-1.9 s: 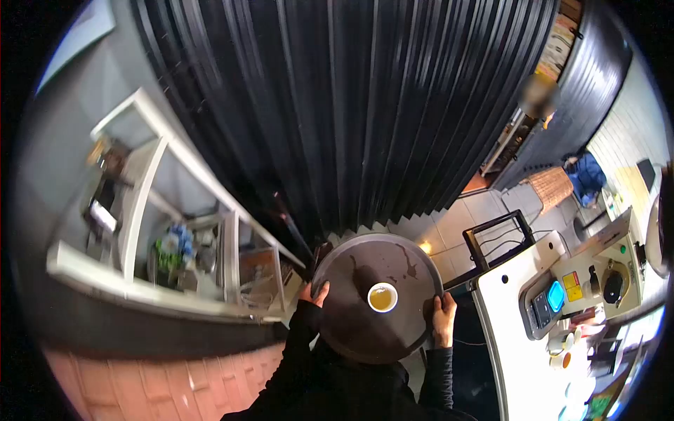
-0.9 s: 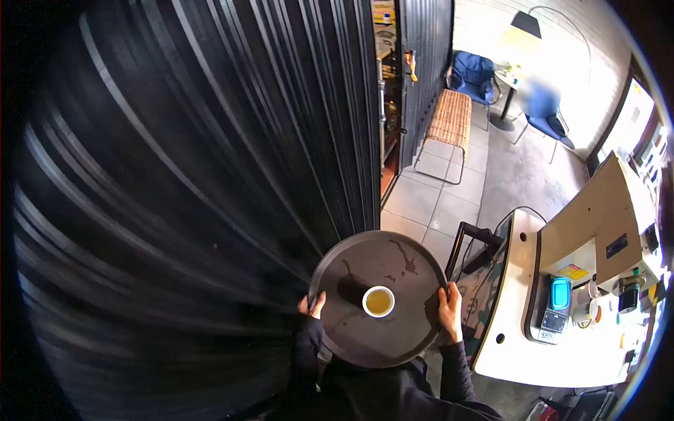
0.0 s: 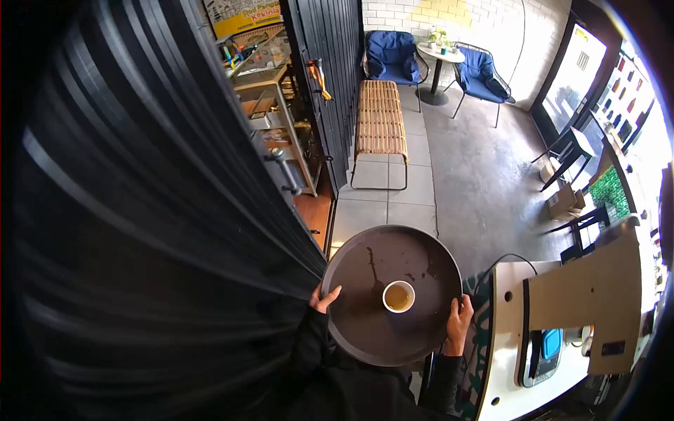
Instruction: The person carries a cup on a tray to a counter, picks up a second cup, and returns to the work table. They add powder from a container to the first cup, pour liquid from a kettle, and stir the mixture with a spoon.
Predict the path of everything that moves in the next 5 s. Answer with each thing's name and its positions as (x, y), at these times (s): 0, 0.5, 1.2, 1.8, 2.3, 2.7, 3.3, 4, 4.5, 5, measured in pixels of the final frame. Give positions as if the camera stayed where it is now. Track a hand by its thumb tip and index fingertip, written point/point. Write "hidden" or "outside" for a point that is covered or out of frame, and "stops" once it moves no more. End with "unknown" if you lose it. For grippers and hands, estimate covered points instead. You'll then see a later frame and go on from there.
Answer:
round brown serving tray: (392, 296) (426, 195) (482, 147) (534, 146) (567, 154) (588, 162) (606, 163) (607, 159) (602, 166) (603, 165)
green cup with white inside: (398, 297) (425, 196) (483, 147) (536, 144) (568, 153) (589, 160) (608, 162) (609, 158) (604, 165) (604, 164)
left hand: (337, 286)/(333, 273) (382, 178)/(378, 175) (457, 128)/(458, 126) (518, 122)/(518, 125) (553, 132)/(553, 136) (571, 135)/(572, 141) (586, 145)/(589, 149) (587, 142)/(588, 143) stops
right hand: (454, 295)/(452, 296) (475, 209)/(476, 209) (513, 173)/(513, 173) (555, 172)/(554, 172) (584, 177)/(584, 177) (602, 183)/(604, 185) (622, 180)/(623, 179) (622, 173)/(623, 175) (626, 168)/(633, 179) (627, 172)/(632, 177)

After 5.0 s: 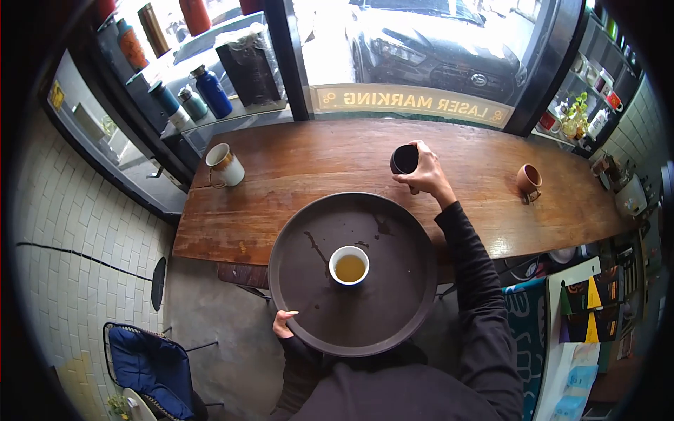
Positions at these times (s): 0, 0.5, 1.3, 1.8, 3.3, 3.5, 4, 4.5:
round brown serving tray: (353, 274) (353, 272) (362, 266) (363, 265) (368, 264) (378, 271) (379, 286) (363, 330)
green cup with white inside: (349, 266) (344, 264) (355, 255) (399, 185) (405, 163) stops
black cup with wooden handle: (405, 161) (455, 193) (473, 197) (473, 197) (473, 197) (476, 203) (491, 242) (382, 353)
left hand: (286, 313)/(288, 313) (282, 309)/(286, 312) (295, 307)/(301, 306) (297, 306)/(304, 301) (302, 306)/(303, 298) (309, 315)/(321, 295) (319, 340)/(325, 322) (315, 383)/(316, 376)
right hand: (398, 172)/(413, 143) (446, 207)/(458, 177) (370, 286)/(365, 229) (387, 201)/(402, 166) (469, 208)/(458, 218) (474, 210)/(464, 219) (493, 252)/(483, 263) (404, 359)/(405, 366)

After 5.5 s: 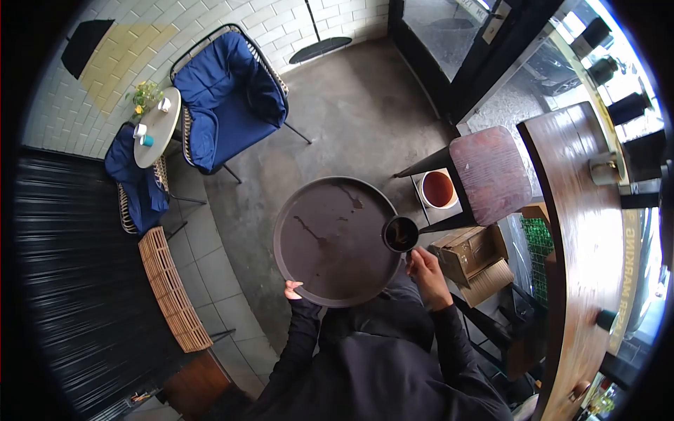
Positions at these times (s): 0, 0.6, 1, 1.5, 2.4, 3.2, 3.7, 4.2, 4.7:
round brown serving tray: (339, 242) (358, 253) (372, 277) (376, 282) (365, 265) (258, 301) (243, 393) outside outside
black cup with wooden handle: (400, 234) (426, 198) (439, 199) (444, 198) (427, 190) (238, 350) (248, 401) outside outside
left hand: (307, 282)/(302, 268) (314, 278)/(321, 266) (324, 296)/(329, 287) (325, 303)/(329, 295) (325, 298)/(328, 291) (281, 348)/(279, 345) (282, 411)/(277, 408) outside outside
right hand: (414, 248)/(409, 259) (432, 209)/(427, 213) (442, 205)/(441, 208) (446, 202)/(452, 206) (436, 201)/(431, 205) (248, 336)/(260, 333) (209, 398)/(211, 397) outside outside

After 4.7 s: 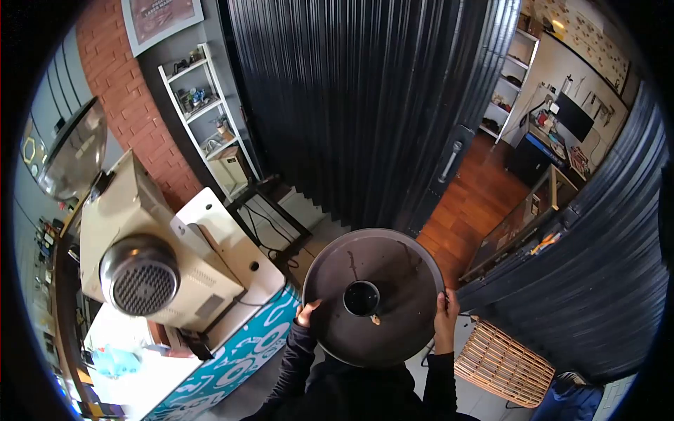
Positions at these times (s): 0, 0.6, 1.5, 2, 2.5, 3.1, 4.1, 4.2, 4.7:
round brown serving tray: (373, 298) (325, 176) (252, 123) (224, 132) (165, 154) (130, 196) (135, 220) (131, 217) (121, 214)
black cup with wooden handle: (361, 299) (320, 186) (245, 135) (222, 135) (167, 161) (132, 208) (142, 231) (138, 229) (114, 210)
left hand: (320, 308)/(322, 296) (297, 217)/(292, 211) (238, 160)/(230, 154) (214, 154)/(213, 157) (163, 182)/(168, 183) (135, 229)/(135, 234) (135, 254)/(138, 257) (133, 247)/(135, 255) (126, 241)/(127, 249)
right hand: (442, 289)/(442, 286) (372, 158)/(371, 159) (280, 116)/(286, 119) (244, 112)/(248, 113) (177, 145)/(179, 146) (145, 185)/(147, 187) (129, 198)/(129, 196) (126, 203)/(127, 203) (120, 211)/(121, 214)

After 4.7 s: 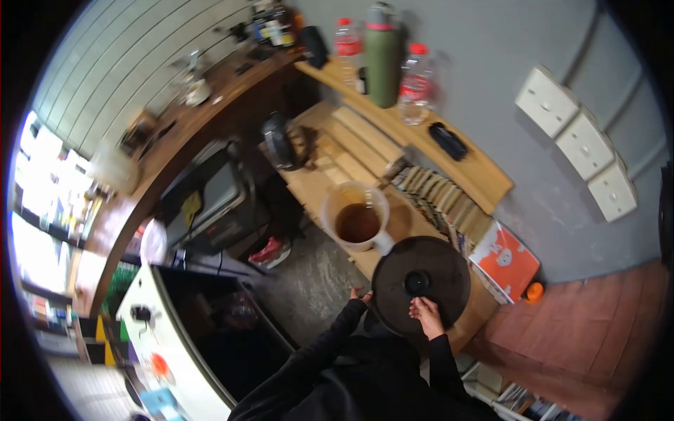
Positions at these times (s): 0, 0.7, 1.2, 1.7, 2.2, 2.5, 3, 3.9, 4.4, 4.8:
black cup with wooden handle: (417, 283) (238, 387) outside outside outside outside outside stops
left hand: (370, 287)/(360, 284) (253, 393)/(229, 382) outside outside outside outside outside outside outside outside
right hand: (417, 296)/(412, 301) (251, 385)/(257, 387) outside outside outside outside outside outside outside outside

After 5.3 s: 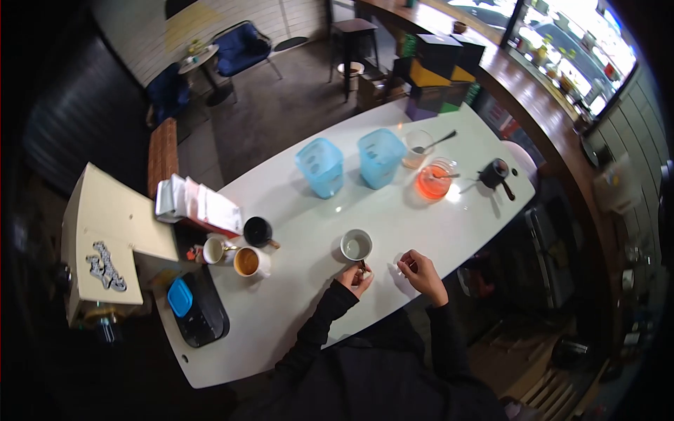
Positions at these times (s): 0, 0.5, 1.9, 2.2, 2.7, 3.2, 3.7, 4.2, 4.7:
pale mug with metallic handle: (356, 245) (400, 221) (399, 221) (399, 221) (399, 221) (399, 221) (399, 221) hidden hidden
blue plastic container: (380, 157) (380, 157) (389, 180) (376, 179) (376, 184) (375, 182) (374, 180) (410, 198) (419, 198)
long metal spoon: (435, 142) (435, 142) (435, 142) (435, 142) (433, 144) (440, 143) (458, 149) (481, 179) (490, 209)
left hand: (371, 275)/(368, 269) (400, 247)/(398, 240) (396, 190)/(374, 159) (389, 186)/(367, 163) (383, 186)/(375, 173) (382, 179)/(382, 171) (382, 182)/(377, 171) (417, 212)/(394, 175) (425, 213)/(404, 172)
right hand: (398, 261)/(403, 260) (452, 236)/(452, 239) (453, 172)/(458, 181) (452, 171)/(461, 178) (443, 132)/(445, 132) (451, 140)/(447, 138) (493, 147)/(483, 148) (528, 184)/(518, 184) (534, 222)/(525, 220)

